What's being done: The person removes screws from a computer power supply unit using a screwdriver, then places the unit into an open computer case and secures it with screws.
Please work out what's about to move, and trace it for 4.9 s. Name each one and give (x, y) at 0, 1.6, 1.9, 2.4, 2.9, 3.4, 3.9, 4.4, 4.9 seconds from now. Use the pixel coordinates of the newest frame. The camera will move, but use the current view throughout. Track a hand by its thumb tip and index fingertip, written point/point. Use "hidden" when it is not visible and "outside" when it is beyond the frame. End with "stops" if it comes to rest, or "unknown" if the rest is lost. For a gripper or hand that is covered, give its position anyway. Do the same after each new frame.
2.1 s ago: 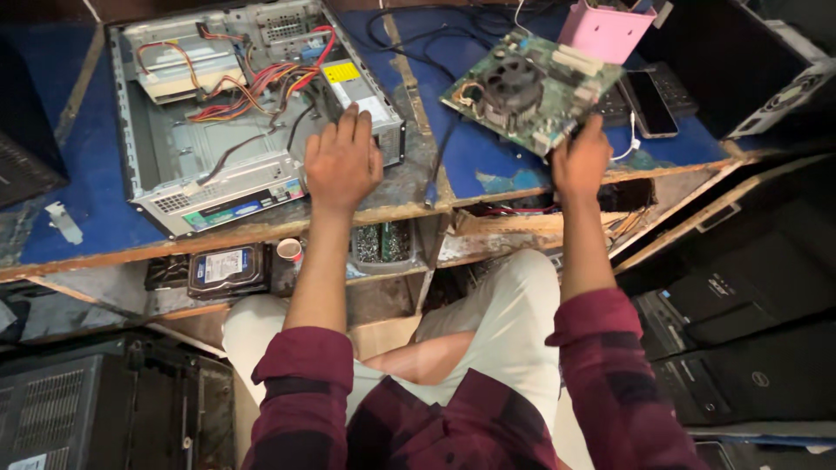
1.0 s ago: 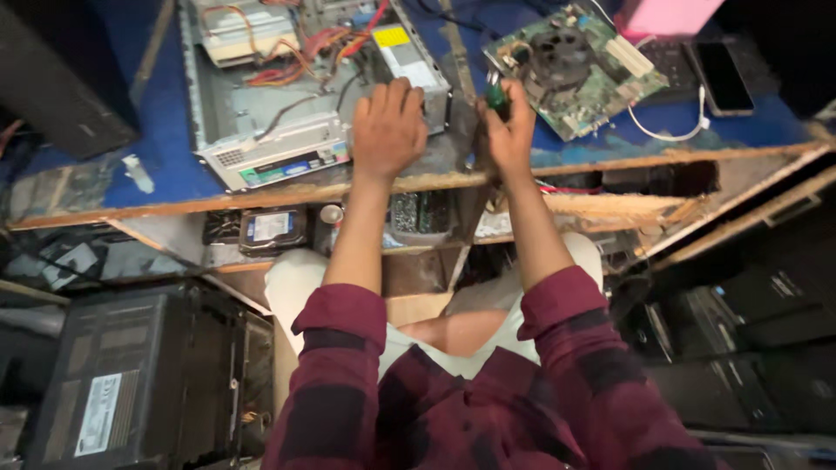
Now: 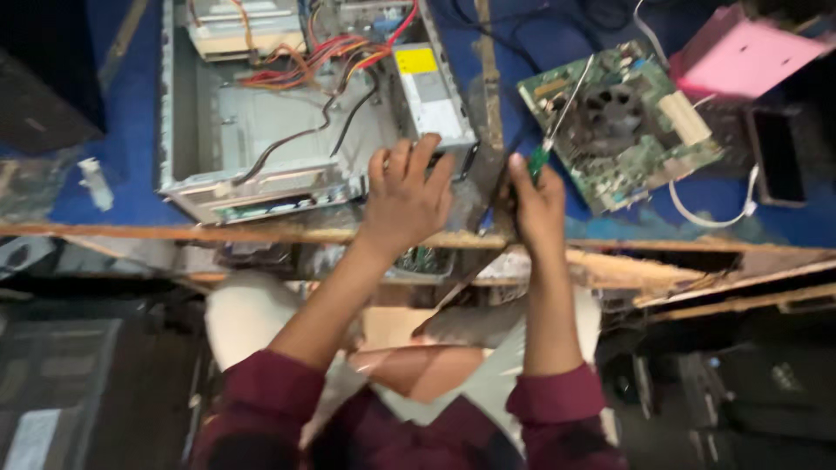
green-handled screwdriver: (550, 137) hidden hidden hidden (605, 226) (543, 183) (538, 159) (538, 156) (546, 164)
left hand: (446, 182)/(447, 155) outside unknown
right hand: (520, 161)/(514, 188) outside unknown

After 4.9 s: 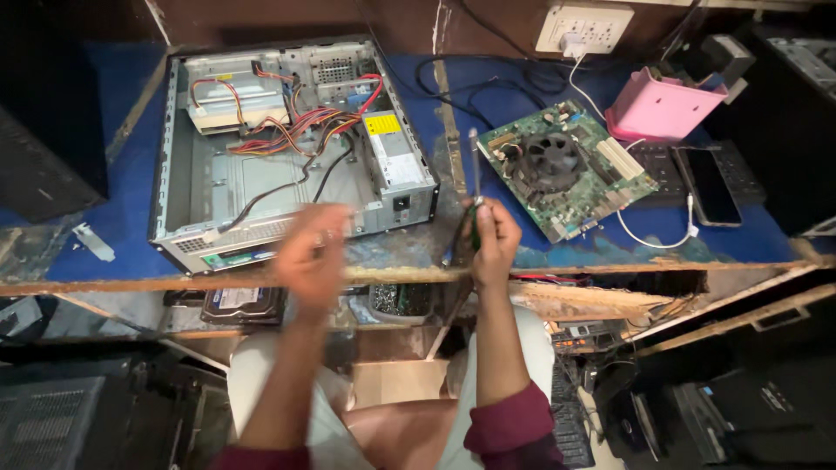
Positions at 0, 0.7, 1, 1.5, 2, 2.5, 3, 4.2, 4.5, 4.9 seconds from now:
green-handled screwdriver: (477, 193) (477, 227) (481, 223) (486, 230) (487, 242) (491, 247) (482, 248) (477, 237) stops
small metal screw: hidden hidden hidden hidden (429, 208) (433, 214) (433, 209) (442, 189) stops
left hand: (336, 219)/(335, 213) (342, 188)/(334, 195) (353, 186)/(344, 191) (407, 209)/(406, 207) (423, 209)/(427, 201) (428, 214)/(432, 208) (431, 208)/(439, 203) (417, 147)/(399, 114) (431, 106)/(382, 91) (437, 111)/(386, 102)
right hand: (481, 208)/(467, 204) (482, 235)/(486, 224) (486, 231)/(491, 219) (492, 238)/(494, 225) (493, 257)/(495, 240) (496, 261)/(497, 243) (487, 265)/(487, 247) (483, 248)/(484, 238) stops

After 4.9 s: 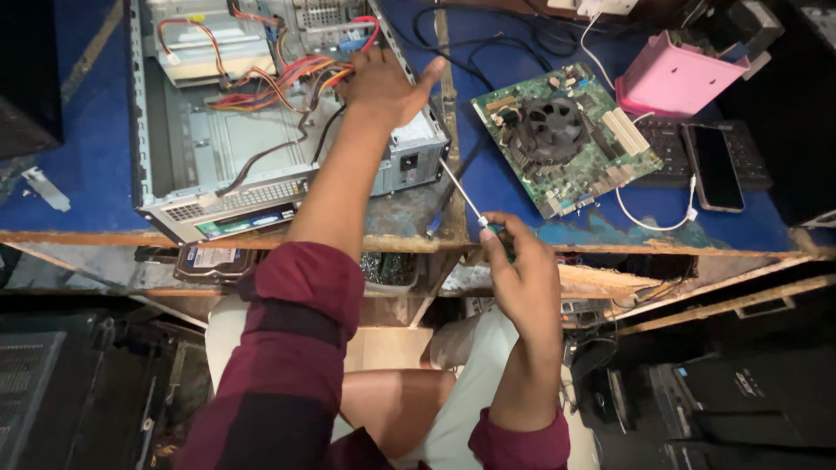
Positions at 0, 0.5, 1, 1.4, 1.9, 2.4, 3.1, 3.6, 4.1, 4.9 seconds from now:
green-handled screwdriver: (481, 218) (476, 220) (472, 218) (472, 216) (469, 225) (449, 231) (495, 200) (476, 245) (495, 198) (494, 231)
left hand: (440, 64)/(381, 51) (445, 66)/(387, 64) (446, 69)/(388, 62) (446, 70)/(388, 62) (447, 70)/(388, 62) (444, 70)/(388, 62) (438, 65)/(387, 53) (404, 186)/(413, 173) (392, 220)/(405, 209) (436, 177)/(442, 171)
right hand: (486, 231)/(487, 218) (482, 234)/(484, 220) (476, 232)/(481, 218) (476, 232)/(485, 214) (475, 223)/(487, 222) (463, 223)/(472, 223) (491, 217)/(493, 215) (473, 230)/(476, 228) (483, 218)/(508, 227) (492, 255)/(503, 240)

